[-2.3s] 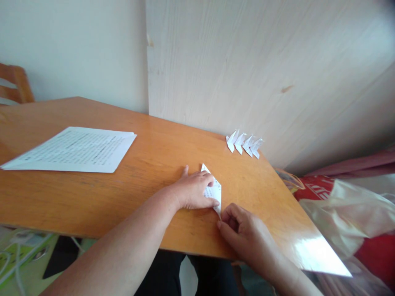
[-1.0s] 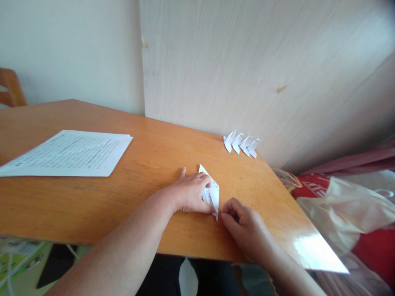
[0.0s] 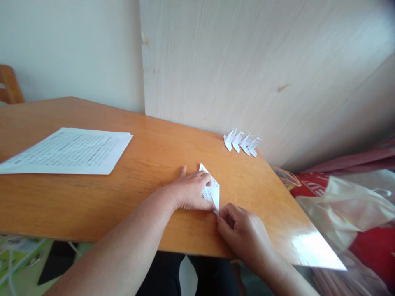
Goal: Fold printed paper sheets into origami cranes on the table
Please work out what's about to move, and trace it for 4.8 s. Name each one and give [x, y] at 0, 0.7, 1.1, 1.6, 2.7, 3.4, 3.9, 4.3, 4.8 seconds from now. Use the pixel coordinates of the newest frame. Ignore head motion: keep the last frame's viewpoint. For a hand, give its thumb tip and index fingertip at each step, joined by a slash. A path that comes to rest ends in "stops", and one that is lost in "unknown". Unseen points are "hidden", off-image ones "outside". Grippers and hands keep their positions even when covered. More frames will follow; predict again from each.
left hand: [216, 211]/[212, 189] [216, 211]/[212, 189] [215, 206]/[213, 189] [211, 203]/[218, 179] [201, 179]/[205, 179] [205, 183]/[211, 180] [207, 192]/[211, 178] [208, 195]/[208, 180] [209, 191]/[205, 168]
right hand: [223, 218]/[225, 227] [227, 214]/[227, 221] [227, 216]/[225, 221] [225, 200]/[217, 196] [216, 203]/[202, 192] [213, 206]/[201, 195] [217, 167]/[214, 165] [215, 169]/[214, 165] [209, 175]/[209, 170]

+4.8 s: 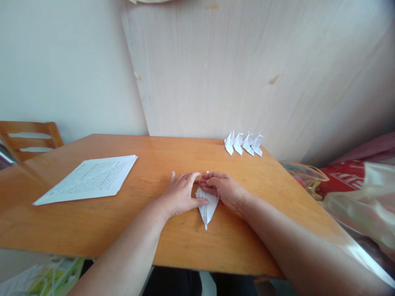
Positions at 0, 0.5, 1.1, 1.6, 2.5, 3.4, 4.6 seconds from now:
partly folded white printed paper: [207, 200] [207, 198] [205, 199] [205, 201] [203, 204] [219, 207] [220, 212]
left hand: [207, 200]/[202, 177] [199, 192]/[194, 181] [196, 192]/[188, 181] [200, 209]/[197, 209] [184, 215]/[191, 214] [193, 190]/[195, 189] [192, 187]/[195, 193]
right hand: [205, 183]/[204, 178] [204, 185]/[203, 179] [201, 195]/[197, 186] [202, 199]/[191, 193] [205, 201]/[193, 197] [206, 190]/[204, 194] [204, 190]/[204, 196]

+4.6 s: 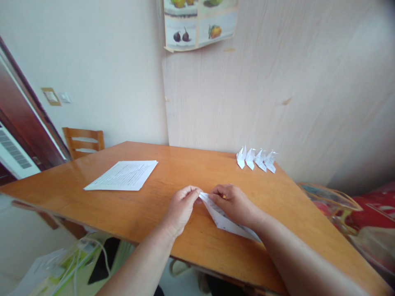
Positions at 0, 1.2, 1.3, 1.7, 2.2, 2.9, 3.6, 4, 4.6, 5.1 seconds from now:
partly folded white printed paper: [225, 217] [226, 222] [224, 219] [209, 203] [213, 210] [215, 212] [215, 207] [213, 202] stops
left hand: [201, 190]/[203, 197] [203, 192]/[202, 193] [203, 191]/[201, 193] [188, 185]/[184, 189] [200, 216]/[198, 223] [208, 207]/[217, 206] [210, 209]/[221, 209] [210, 208]/[219, 204] [212, 226]/[218, 208] [211, 227]/[218, 206]
right hand: [212, 196]/[211, 202] [212, 196]/[212, 202] [213, 193]/[211, 197] [218, 184]/[217, 191] [215, 184]/[214, 185] [217, 181]/[209, 186] [227, 172]/[220, 178] [218, 194]/[219, 195] [220, 218]/[218, 219] [221, 218]/[220, 219]

